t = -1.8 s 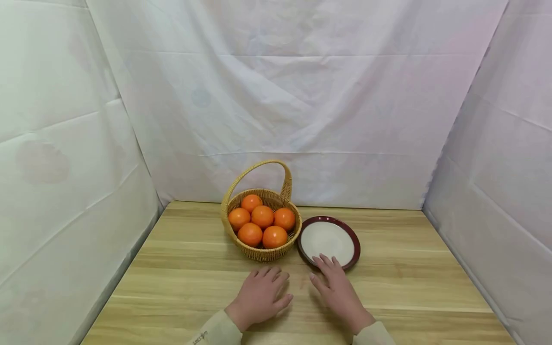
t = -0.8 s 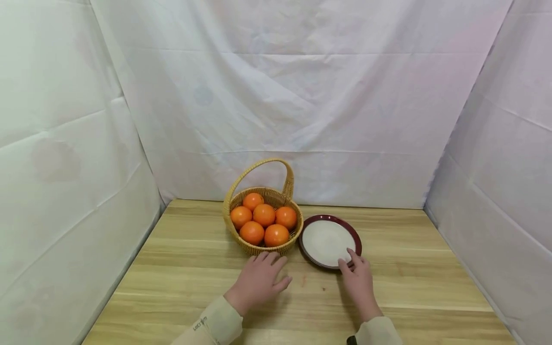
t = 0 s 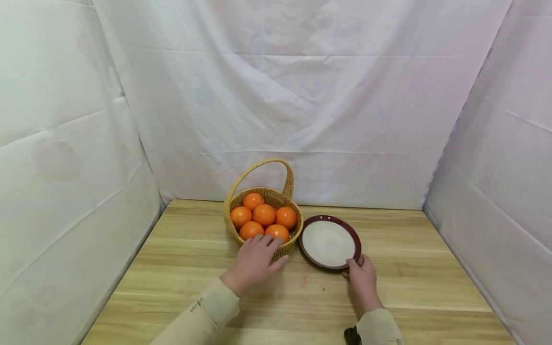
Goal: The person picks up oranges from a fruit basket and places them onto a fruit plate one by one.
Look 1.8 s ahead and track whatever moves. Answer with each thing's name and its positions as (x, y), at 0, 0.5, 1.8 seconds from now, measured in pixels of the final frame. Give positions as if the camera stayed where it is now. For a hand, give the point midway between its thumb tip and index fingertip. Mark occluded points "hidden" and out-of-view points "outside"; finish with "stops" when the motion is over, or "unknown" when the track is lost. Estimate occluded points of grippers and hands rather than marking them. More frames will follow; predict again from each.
left hand: (285, 251) (280, 235) (281, 234)

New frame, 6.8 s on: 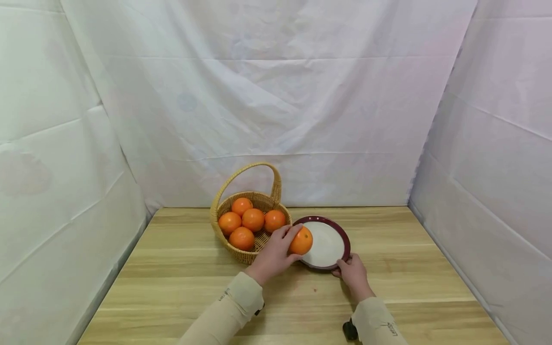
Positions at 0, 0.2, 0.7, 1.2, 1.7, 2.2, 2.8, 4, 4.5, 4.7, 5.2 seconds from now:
orange: (300, 240) (305, 244) (309, 250) (311, 249) (315, 250) (320, 252) (323, 254) stops
left hand: (302, 242) (307, 246) (312, 252) (315, 251) (317, 251) (322, 253) (324, 255) (328, 255) (322, 254) (319, 252) (316, 246)

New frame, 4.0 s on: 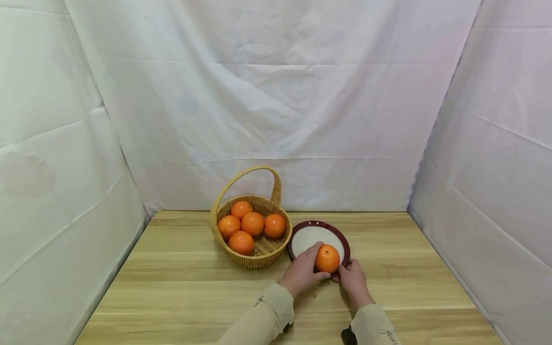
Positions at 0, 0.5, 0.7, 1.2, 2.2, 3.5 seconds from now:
left hand: (328, 260) (321, 258) (319, 257) (316, 251) (303, 236) (281, 222)

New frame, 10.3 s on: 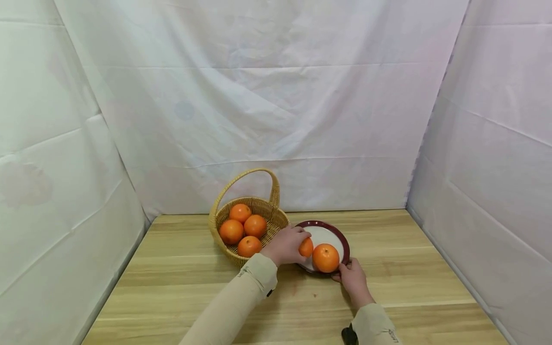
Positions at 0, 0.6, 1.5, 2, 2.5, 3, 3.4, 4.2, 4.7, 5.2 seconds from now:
orange: (303, 246) (304, 250) (310, 253) (314, 255) (320, 258) stops
left hand: (308, 249) (309, 252) (319, 253) (322, 255) (328, 258) (327, 257) (324, 257) (308, 248) (295, 247) (285, 246)

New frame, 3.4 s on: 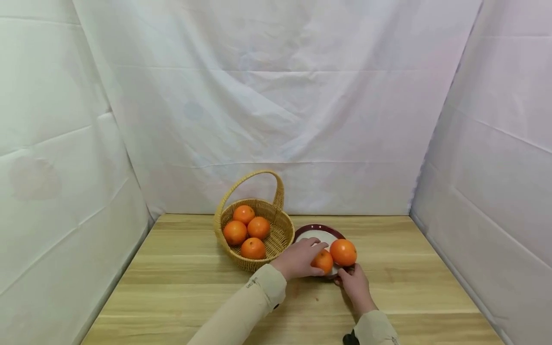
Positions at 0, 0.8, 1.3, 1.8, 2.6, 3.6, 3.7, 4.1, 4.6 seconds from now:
left hand: (327, 261) (312, 251) (299, 250) (288, 249) (277, 247) (261, 247) stops

